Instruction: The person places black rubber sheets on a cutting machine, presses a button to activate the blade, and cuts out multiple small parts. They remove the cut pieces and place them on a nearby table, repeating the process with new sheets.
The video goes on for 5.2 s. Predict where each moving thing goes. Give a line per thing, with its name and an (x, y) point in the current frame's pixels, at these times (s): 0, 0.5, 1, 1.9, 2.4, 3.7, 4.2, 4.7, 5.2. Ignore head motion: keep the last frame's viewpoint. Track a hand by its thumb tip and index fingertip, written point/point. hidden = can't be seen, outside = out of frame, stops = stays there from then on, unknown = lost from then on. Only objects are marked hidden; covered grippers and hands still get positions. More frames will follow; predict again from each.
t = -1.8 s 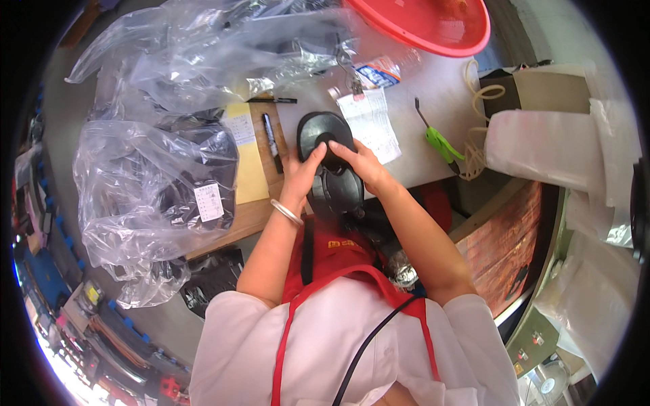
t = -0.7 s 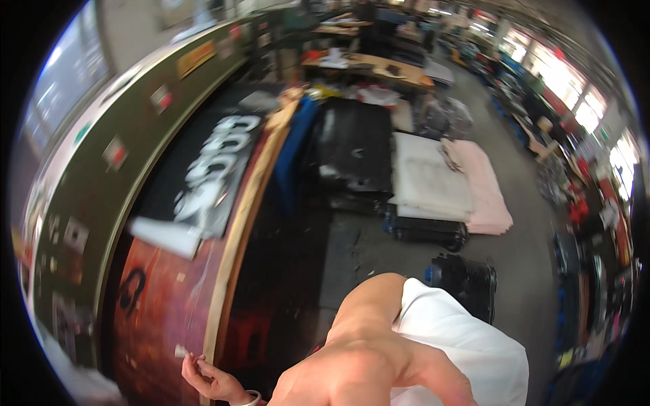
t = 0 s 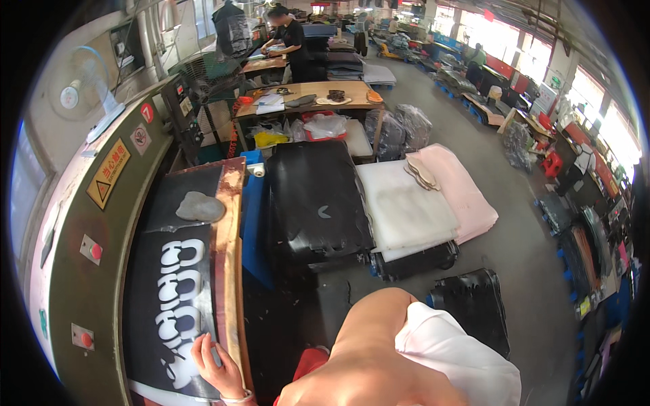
grey metal cutting die: (200, 208) (200, 208) (200, 208) (193, 204) (162, 369) hidden (154, 362) (142, 333) (152, 334)
black rubber sheet: (166, 304) (174, 308) (186, 314) (186, 319) (174, 316) (173, 312) (173, 305) (192, 329) (181, 329)
red-brown wooden sliding press table: (218, 320) (218, 320) (218, 320) (218, 320) (218, 320) (189, 388) (214, 385) (233, 369) (211, 367)
left hand: (213, 347)/(207, 337) (191, 377)/(175, 370) outside (190, 385)/(177, 390) (191, 388)/(175, 394) (175, 385)/(185, 391) (209, 397)/(217, 402) outside outside
right hand: outside (235, 250)/(236, 241) (223, 226)/(230, 226) (209, 208)/(205, 194) (193, 364)/(162, 360) (179, 227)/(182, 219) (178, 348)/(148, 337) (167, 335)/(146, 313) (114, 277)/(114, 267)

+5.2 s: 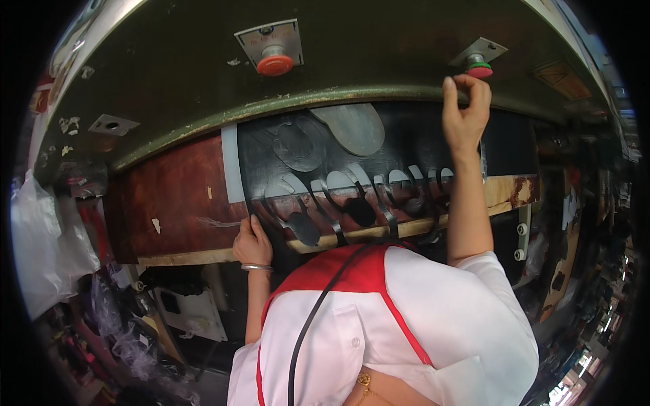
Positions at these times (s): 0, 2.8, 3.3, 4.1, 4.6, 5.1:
grey metal cutting die: (350, 126) (350, 126) (350, 126) (343, 164) (401, 159) (397, 122)
black rubber sheet: (355, 162) (399, 180) (399, 180) (389, 153) (361, 167) (350, 152)
red-brown wooden sliding press table: (315, 213) (344, 238) (344, 238) (344, 238) (344, 238) (328, 190)
right hand: (433, 86)/(448, 86) outside/(553, 402) unknown

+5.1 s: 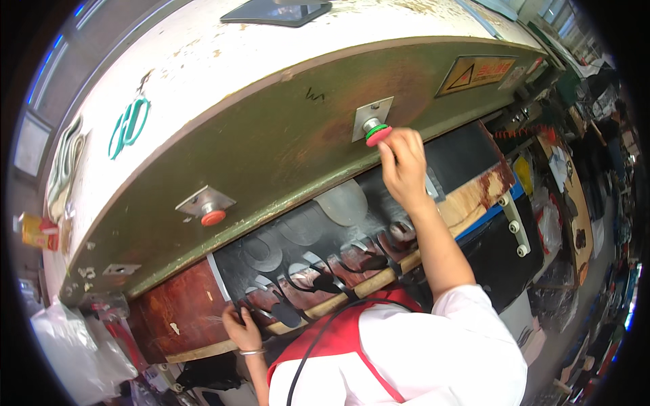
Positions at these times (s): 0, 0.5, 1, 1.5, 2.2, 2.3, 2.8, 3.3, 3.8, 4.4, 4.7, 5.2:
grey metal cutting die: (342, 202) (342, 202) (342, 202) (376, 220) hidden hidden hidden (384, 184) (408, 239) (490, 236) (498, 253) (498, 253)
black rubber sheet: (320, 239) (316, 233) (325, 234) (341, 250) (303, 237) (314, 217) (351, 201) (337, 226) (355, 272) (349, 245) (338, 246) (338, 246)
stack of black cut rubber pieces: hidden hidden hidden hidden hidden hidden hidden hidden hidden hidden (417, 273) (337, 227)
red-brown wooden sliding press table: (310, 279) (312, 256) (320, 277) (333, 314) (335, 255) (335, 234) (359, 208) (351, 231) (344, 319) stops
left hand: (243, 308)/(231, 305) (222, 290)/(217, 289) (241, 312)/(243, 319) (271, 352)/(271, 351) (235, 304)/(232, 304) (225, 291)/(223, 291) (205, 268)/(202, 269) (226, 309)/(226, 304) (249, 353)/(238, 346) (424, 288)/(428, 260) (420, 261)/(413, 247) (338, 247)/(310, 217)
right hand: (379, 150)/(384, 150) (415, 170)/(422, 164) (419, 210)/(432, 197) (394, 257)/(410, 222) (368, 162)/(381, 158) (361, 140)/(372, 145) (408, 167)/(416, 164) (433, 217)/(431, 222) (404, 270)/(420, 237) (474, 258)/(491, 240) (445, 270)/(454, 261) (406, 299)/(409, 292)

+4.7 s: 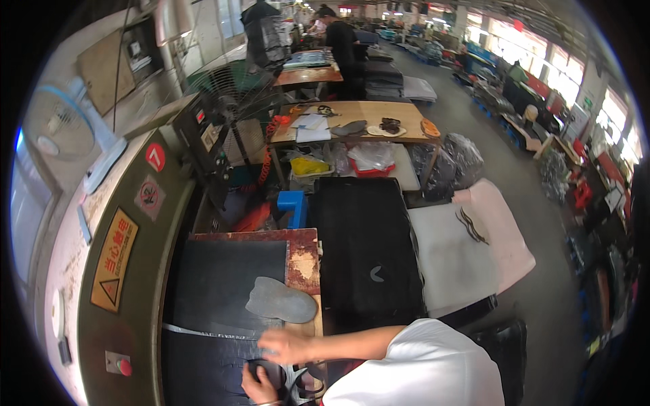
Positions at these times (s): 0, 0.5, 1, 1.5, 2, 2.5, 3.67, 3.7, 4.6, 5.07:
stack of black cut rubber pieces: (266, 374) outside (274, 404) outside outside outside outside outside hidden hidden
left hand: (253, 369)/(242, 366) outside (286, 405)/(262, 400) outside outside outside outside outside unknown
right hand: (268, 357)/(265, 346) (280, 395)/(282, 386) (257, 382)/(268, 394) outside outside outside outside outside outside (274, 402)/(269, 395)

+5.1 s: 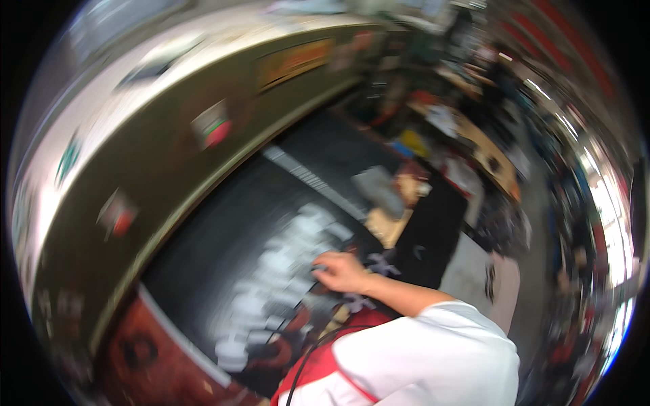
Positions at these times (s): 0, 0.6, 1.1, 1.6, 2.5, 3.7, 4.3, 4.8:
grey metal cutting die: (378, 190) (363, 181) (358, 180) (193, 295) hidden (210, 269) (209, 237) (207, 232)
black rubber sheet: (249, 259) (242, 247) (248, 262) (246, 244) (233, 249) (257, 259) (245, 261) (228, 259)
red-brown wooden sliding press table: (279, 315) (279, 315) (279, 315) (279, 315) (223, 305) (285, 325) (257, 308) (235, 283)
left hand: outside (181, 316)/(160, 310) (215, 325)/(190, 318) (212, 330)/(183, 325) (183, 310)/(189, 322) (238, 367)/(237, 371) (203, 340)/(202, 346) (167, 311)/(166, 318)
right hand: (317, 273)/(316, 264) (356, 207)/(364, 184) (361, 202)/(367, 187) (223, 310)/(207, 284) (256, 159)/(261, 154) (234, 295)/(217, 254) (213, 237)/(202, 207) (225, 165)/(237, 151)

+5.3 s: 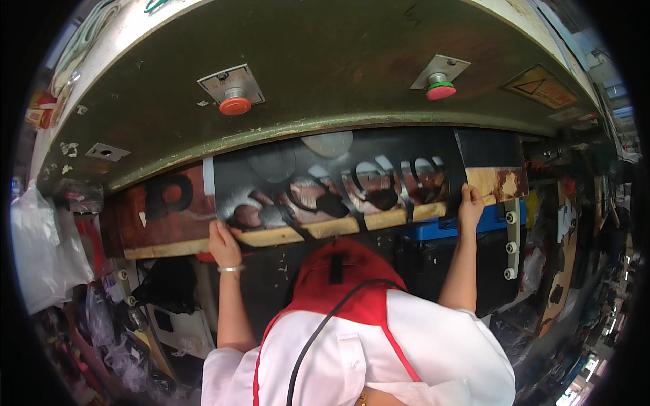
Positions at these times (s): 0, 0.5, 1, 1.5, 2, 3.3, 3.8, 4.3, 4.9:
grey metal cutting die: (328, 143) (323, 183) (373, 165) (370, 149) (367, 135) (419, 153) (415, 144) (411, 135) (436, 225)
black rubber sheet: (335, 178) (340, 208) (337, 204) (314, 184) (334, 180) (336, 197) (325, 165) (350, 162) (345, 220)
red-brown wooden sliding press table: (315, 203) (313, 263) (315, 260) (310, 206) (320, 202) (320, 241) (358, 174) (384, 190) (341, 297)
left hand: (219, 220)/(226, 226) (243, 278)/(245, 284) (241, 274)/(241, 276) (220, 205)/(214, 205) (216, 210)/(222, 221) (236, 255)/(228, 252) (209, 187)/(200, 187) (211, 201)/(209, 199) (222, 295)/(214, 286)
right hand: (463, 180)/(462, 179) (335, 224)/(351, 183) (374, 206)/(398, 173) (404, 101)/(422, 112) (455, 175)/(452, 179) (425, 164)/(447, 152) (399, 117)/(418, 119) (447, 168)/(447, 172) (417, 254)/(445, 229)

